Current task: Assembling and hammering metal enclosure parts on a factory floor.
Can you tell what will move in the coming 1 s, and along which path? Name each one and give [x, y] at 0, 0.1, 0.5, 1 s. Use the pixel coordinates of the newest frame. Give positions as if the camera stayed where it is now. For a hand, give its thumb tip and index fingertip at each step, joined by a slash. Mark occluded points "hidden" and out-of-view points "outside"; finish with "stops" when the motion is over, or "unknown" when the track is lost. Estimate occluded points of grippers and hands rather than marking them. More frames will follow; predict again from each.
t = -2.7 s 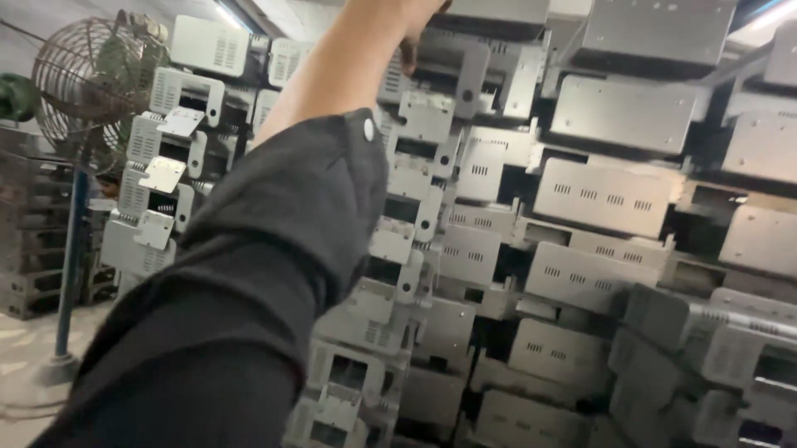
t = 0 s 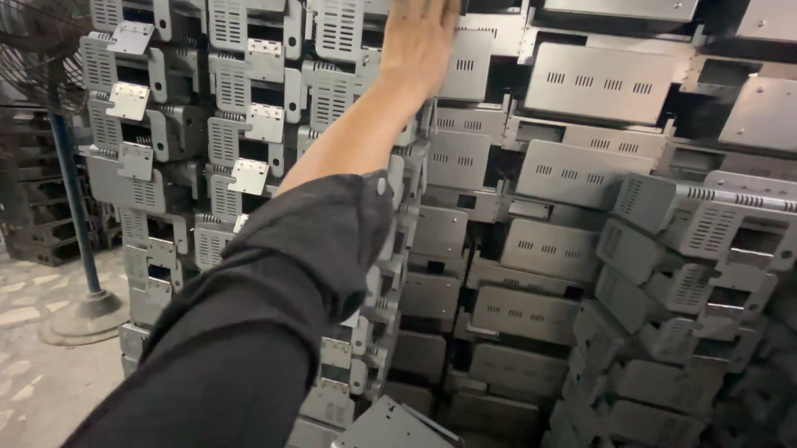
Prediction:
left hand: [440, 41]/outside [450, 67]/[463, 12] [501, 251]/[515, 204] outside

